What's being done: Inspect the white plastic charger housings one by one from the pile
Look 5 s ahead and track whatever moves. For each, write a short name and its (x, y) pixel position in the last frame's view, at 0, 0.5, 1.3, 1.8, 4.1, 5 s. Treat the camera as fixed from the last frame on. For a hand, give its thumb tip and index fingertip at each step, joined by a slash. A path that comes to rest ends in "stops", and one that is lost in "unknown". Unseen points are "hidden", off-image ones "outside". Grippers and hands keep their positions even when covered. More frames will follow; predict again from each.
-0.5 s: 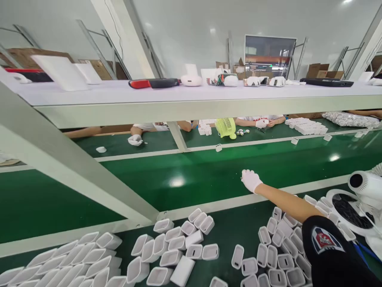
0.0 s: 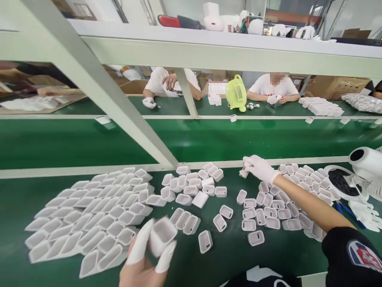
white plastic charger housing: hidden (233, 204) (235, 200) (239, 196) (277, 149) (277, 149)
white-capped charger circuit module: (248, 163) (248, 170) (249, 199) (247, 191) hidden hidden
white-capped charger circuit module: (244, 173) (243, 172) (243, 172) (243, 172) (252, 167) (260, 171)

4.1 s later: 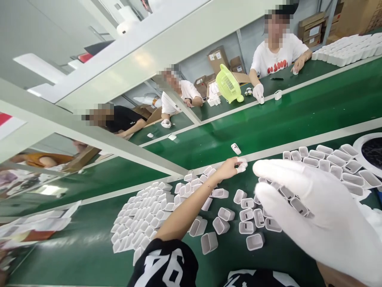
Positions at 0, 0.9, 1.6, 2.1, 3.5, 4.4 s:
white plastic charger housing: hidden hidden (233, 189) (226, 206) (235, 198) (241, 199)
white-capped charger circuit module: (242, 165) (235, 175) (232, 182) (195, 215) (207, 201) hidden
left hand: (244, 160)/(246, 163) (228, 167)/(235, 166) (232, 199)/(230, 180) (213, 216)/(203, 196) (210, 208)/(203, 187) (221, 211)/(217, 196)
right hand: (264, 182)/(250, 166) (231, 171)/(232, 156) (232, 184)/(224, 162) (204, 227)/(177, 213) (203, 204)/(202, 179) (208, 201)/(214, 193)

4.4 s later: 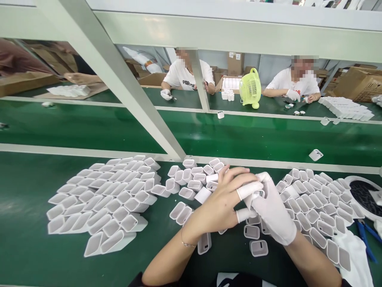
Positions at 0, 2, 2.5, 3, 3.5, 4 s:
white plastic charger housing: (253, 201) (266, 159) stops
right hand: (245, 193)/(252, 187) outside outside/(323, 276) (262, 282)/(261, 267) outside/(263, 255) outside/(265, 278)

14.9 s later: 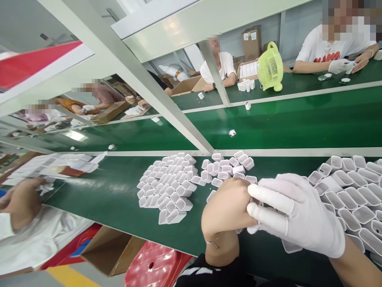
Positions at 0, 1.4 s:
left hand: (264, 205)/(249, 211) (242, 165)/(240, 161)

